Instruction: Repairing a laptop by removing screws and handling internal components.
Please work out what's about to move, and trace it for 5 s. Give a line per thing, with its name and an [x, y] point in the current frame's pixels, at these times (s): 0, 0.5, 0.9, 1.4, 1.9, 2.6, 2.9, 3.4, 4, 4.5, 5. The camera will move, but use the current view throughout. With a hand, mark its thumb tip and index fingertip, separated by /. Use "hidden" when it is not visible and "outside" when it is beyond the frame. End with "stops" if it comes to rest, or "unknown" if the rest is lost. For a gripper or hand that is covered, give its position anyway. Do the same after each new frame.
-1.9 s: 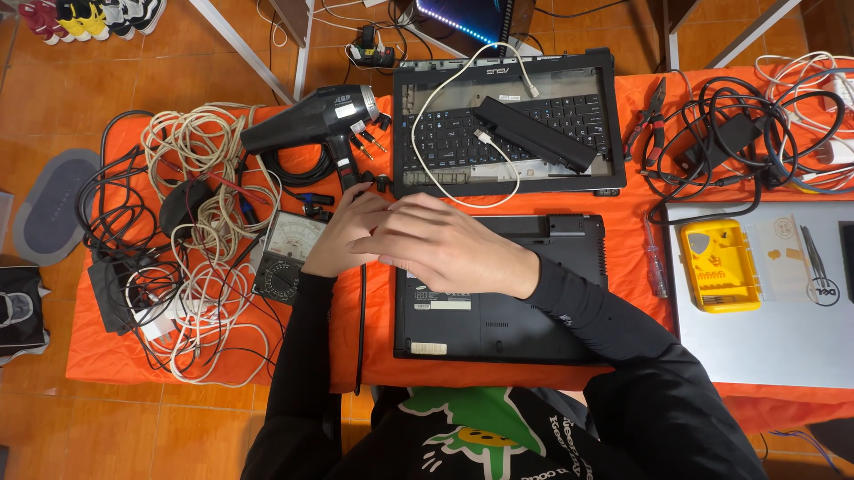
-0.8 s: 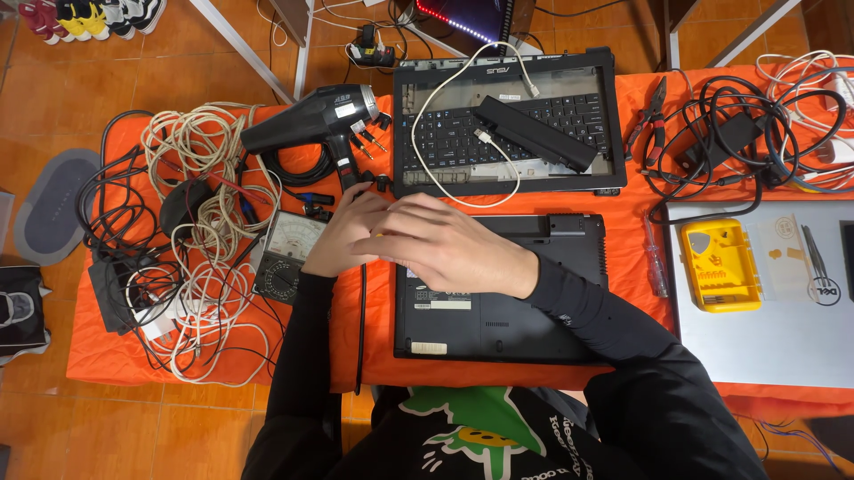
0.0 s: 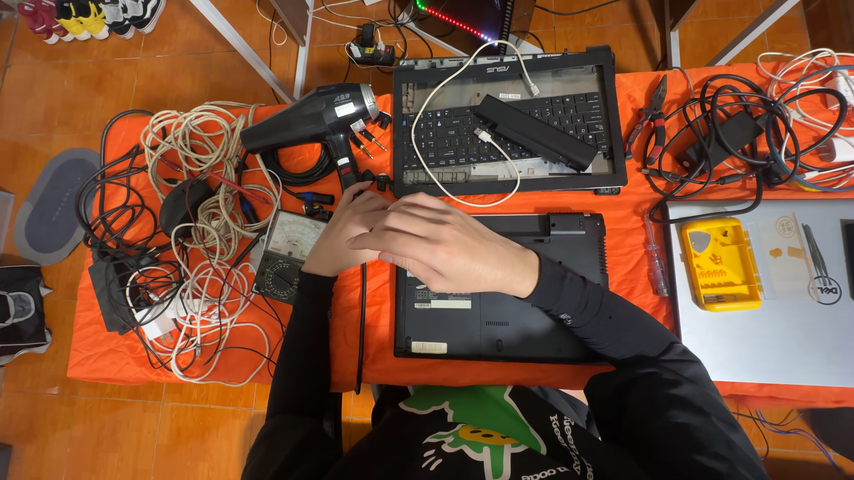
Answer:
left hand: [399, 235]/[398, 225] [399, 236]/[398, 225] [398, 236]/[397, 226] [400, 239]/[397, 226] [398, 237]/[397, 227] [399, 236]/[398, 225] [399, 237]/[399, 226] [399, 237]/[399, 227] [405, 239]/[395, 231] [408, 237]/[404, 220] [416, 241]/[409, 222]
right hand: [386, 263]/[356, 243] [387, 263]/[356, 241] [387, 263]/[355, 243] [387, 264]/[356, 244] [388, 266]/[357, 243] [386, 265]/[356, 243] [387, 264]/[355, 242] [385, 268]/[357, 242] [381, 259]/[367, 230] [388, 249]/[370, 227] [391, 250]/[372, 226]

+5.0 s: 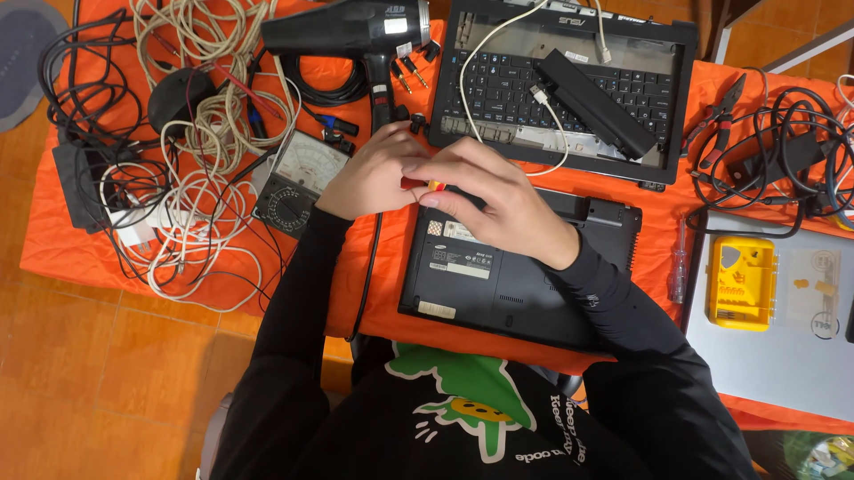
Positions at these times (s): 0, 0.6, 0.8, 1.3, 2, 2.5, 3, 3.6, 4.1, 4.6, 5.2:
red and yellow screwdriver: [434, 185] [435, 186] [437, 182] [440, 176] [444, 176] [459, 172] [560, 161] [809, 201] outside outside outside
left hand: [433, 195]/[429, 173] [433, 198]/[431, 175] [433, 199]/[420, 183] [439, 206]/[435, 180] [440, 207]/[444, 175] [443, 206]/[442, 176] [442, 201]/[443, 171] [438, 192]/[438, 160] [432, 187]/[436, 156] [556, 451]/[602, 428] outside
right hand: [425, 206]/[411, 174] [427, 203]/[413, 173] [429, 200]/[416, 163] [433, 190]/[419, 163] [445, 165]/[444, 145] [464, 157]/[465, 135] [582, 147]/[591, 121] outside outside outside outside

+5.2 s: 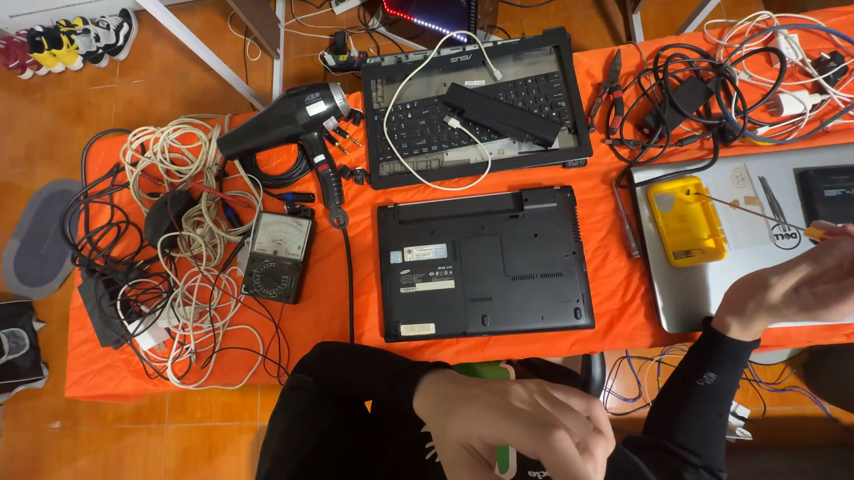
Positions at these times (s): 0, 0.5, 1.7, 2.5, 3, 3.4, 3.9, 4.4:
red and yellow screwdriver: [801, 229] [804, 233] [688, 251] [612, 245] [615, 244] stops
left hand: outside outside [441, 256]/[430, 246] [412, 237]/[411, 206] [411, 234]/[406, 198] [415, 232]/[408, 197] [416, 234]/[407, 201] [418, 233]/[406, 205]
right hand: [840, 246]/[818, 245] [847, 251]/[834, 242] [739, 252]/[763, 231] [647, 238]/[662, 218] [652, 237]/[666, 217] stops

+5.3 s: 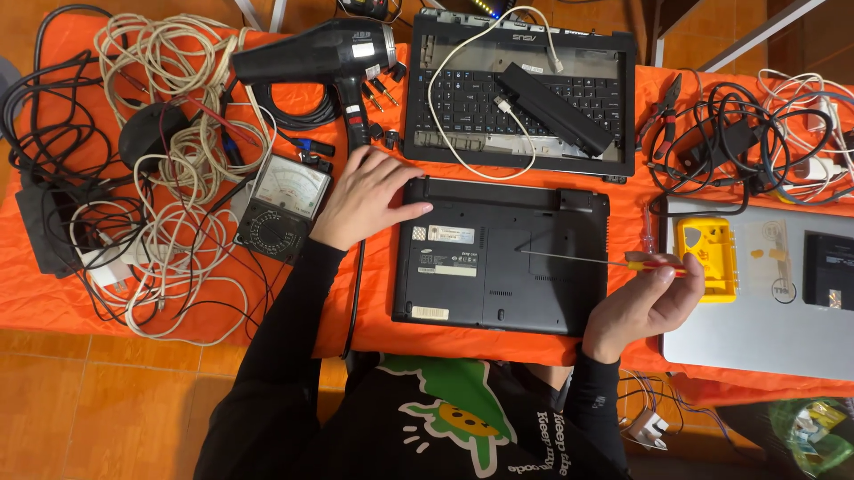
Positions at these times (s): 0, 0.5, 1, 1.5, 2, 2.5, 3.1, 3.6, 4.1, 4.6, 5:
red and yellow screwdriver: [631, 265] [642, 262] [587, 231] [575, 228] [562, 239] [481, 283] [432, 304] [403, 311] [405, 314] stops
left hand: [429, 212]/[416, 174] [430, 203]/[419, 165] [439, 208]/[422, 166] [438, 210]/[422, 169] [433, 214]/[426, 164] [429, 210]/[417, 178] [427, 210]/[406, 190] [423, 204]/[419, 169] [425, 212]/[422, 164] stops
right hand: [669, 270]/[686, 254] [682, 269]/[703, 252] [626, 228]/[638, 211] [609, 226]/[622, 211] [586, 239]/[610, 220] [500, 294]/[515, 261] [439, 320]/[443, 300] [388, 348]/[377, 324] [397, 338]/[370, 337] [394, 346]/[387, 338] [391, 356]/[384, 346]

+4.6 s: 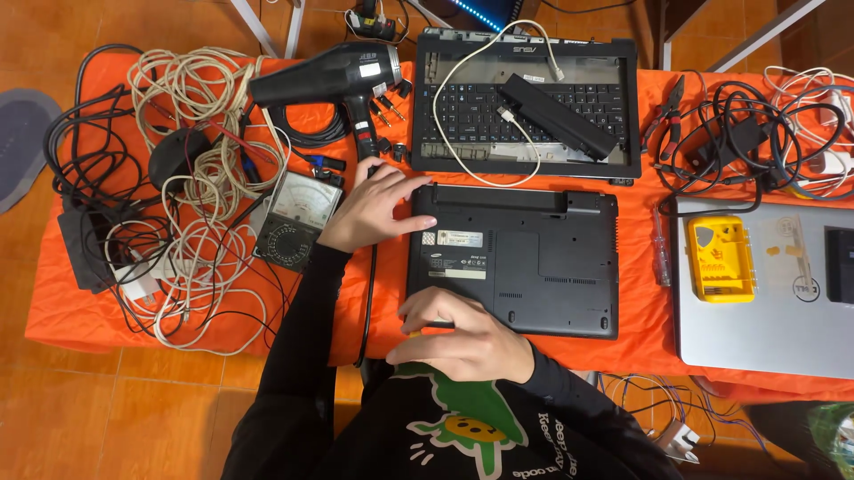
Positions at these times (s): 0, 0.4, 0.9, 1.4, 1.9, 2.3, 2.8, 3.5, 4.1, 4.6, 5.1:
right hand: [403, 364]/[395, 355] [400, 374]/[392, 364] [418, 348]/[395, 354] [432, 343]/[398, 349] [422, 348]/[402, 352] [399, 380]/[397, 362] [423, 344]/[404, 346] [405, 374]/[401, 362] [412, 372]/[405, 357] [418, 351]/[408, 347] [421, 342]/[414, 336]

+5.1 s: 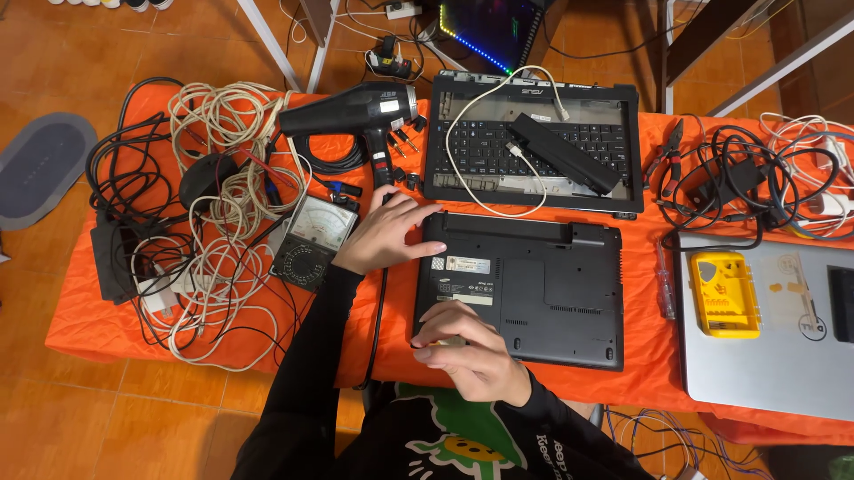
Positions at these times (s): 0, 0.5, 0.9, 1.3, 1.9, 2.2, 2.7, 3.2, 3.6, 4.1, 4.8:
right hand: [427, 362]/[422, 355] [419, 381]/[422, 366] [433, 362]/[421, 359] [423, 375]/[420, 368] [419, 377]/[416, 369] [433, 360]/[422, 354] [425, 370]/[421, 359] [420, 369]/[420, 361] [434, 357]/[422, 354] [427, 366]/[420, 364] [420, 382]/[419, 376]

